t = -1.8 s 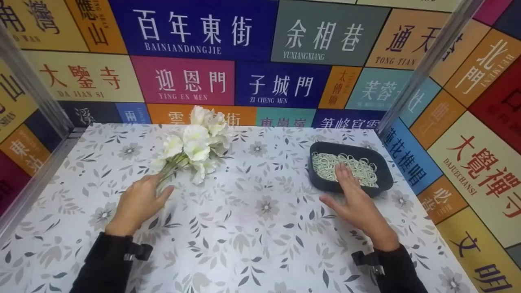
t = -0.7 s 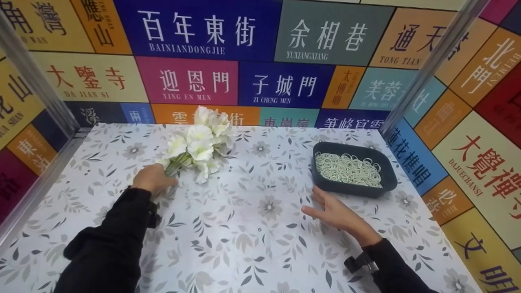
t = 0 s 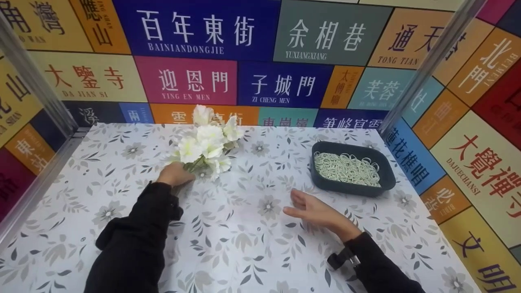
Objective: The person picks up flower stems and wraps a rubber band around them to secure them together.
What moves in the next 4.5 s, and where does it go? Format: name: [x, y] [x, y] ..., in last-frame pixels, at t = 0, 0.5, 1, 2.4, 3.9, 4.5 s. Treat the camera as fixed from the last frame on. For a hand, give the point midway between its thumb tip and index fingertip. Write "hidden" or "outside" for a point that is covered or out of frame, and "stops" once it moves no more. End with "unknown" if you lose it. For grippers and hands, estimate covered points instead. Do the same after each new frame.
bunch of white flowers with green stems: [200, 155] [207, 154] [212, 145] [199, 167] [198, 173] [192, 170]
left hand: [195, 172] [215, 175] [227, 161] [242, 167] [230, 172] [225, 169]

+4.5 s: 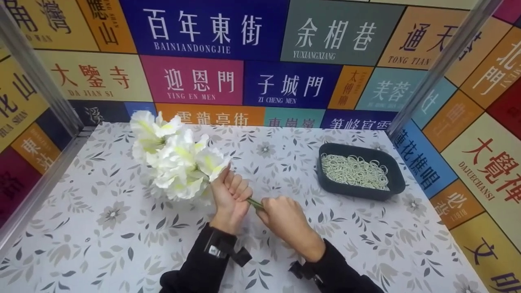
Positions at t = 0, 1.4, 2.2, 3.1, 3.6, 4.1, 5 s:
white rubber band: hidden hidden hidden [300, 184] [291, 206] [285, 207] [275, 207]
right hand: [268, 207] [341, 164] [344, 160] [308, 181] [301, 201] [292, 200] [279, 198]

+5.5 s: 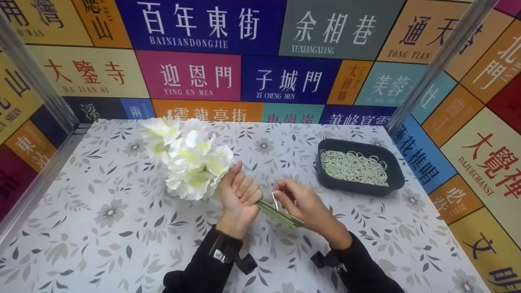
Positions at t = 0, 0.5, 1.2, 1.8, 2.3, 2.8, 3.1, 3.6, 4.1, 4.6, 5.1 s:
bunch of white flowers with green stems: [208, 171] [207, 170] [201, 170] [205, 171] [186, 174] [179, 177] [198, 171] [210, 165] [211, 169] [199, 174] [182, 173]
white rubber band: [275, 201] [271, 203] [271, 211] [272, 208] [257, 213] [258, 207] [271, 205] [276, 201] [276, 204] [269, 208] [253, 206]
left hand: [241, 172] [241, 172] [235, 170] [236, 170] [219, 168] [217, 169] [233, 171] [242, 171] [243, 172] [233, 171] [216, 169]
right hand: [279, 191] [275, 196] [277, 209] [272, 202] [259, 222] [261, 216] [279, 201] [290, 183] [285, 185] [267, 204] [253, 221]

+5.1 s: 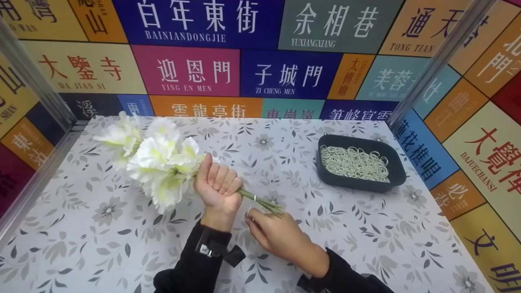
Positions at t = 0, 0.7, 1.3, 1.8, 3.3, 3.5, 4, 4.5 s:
white rubber band: [252, 203] [256, 208] [263, 208] [264, 207] [273, 203] stops
right hand: [253, 218] [264, 225] [274, 221] [276, 217] [297, 204] stops

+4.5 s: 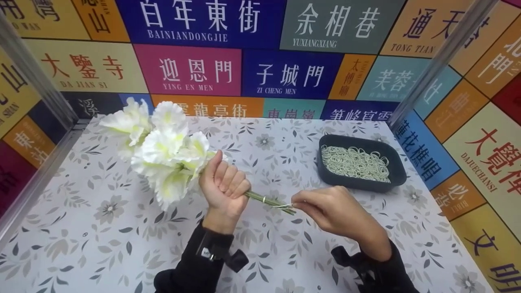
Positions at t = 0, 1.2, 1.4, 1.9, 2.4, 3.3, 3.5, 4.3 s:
right hand: [298, 201] [285, 198] [282, 198] [283, 201] [293, 191] [270, 200] [271, 204] [273, 209]

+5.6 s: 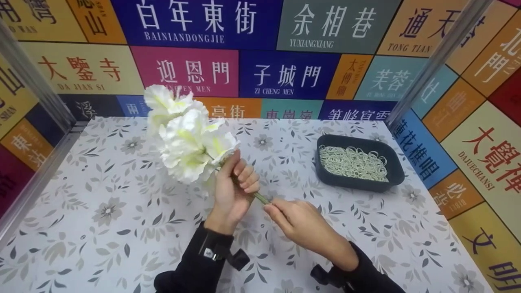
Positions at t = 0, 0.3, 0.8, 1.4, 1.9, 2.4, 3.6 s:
bunch of white flowers with green stems: [208, 152] [221, 134] [253, 118] [268, 126] [264, 139] [264, 158] [267, 164]
left hand: [242, 160] [259, 152] [272, 156] [272, 159] [270, 166] [270, 178] [270, 180]
right hand: [276, 210] [279, 199] [285, 190] [276, 195] [273, 199] [270, 203] [275, 216]

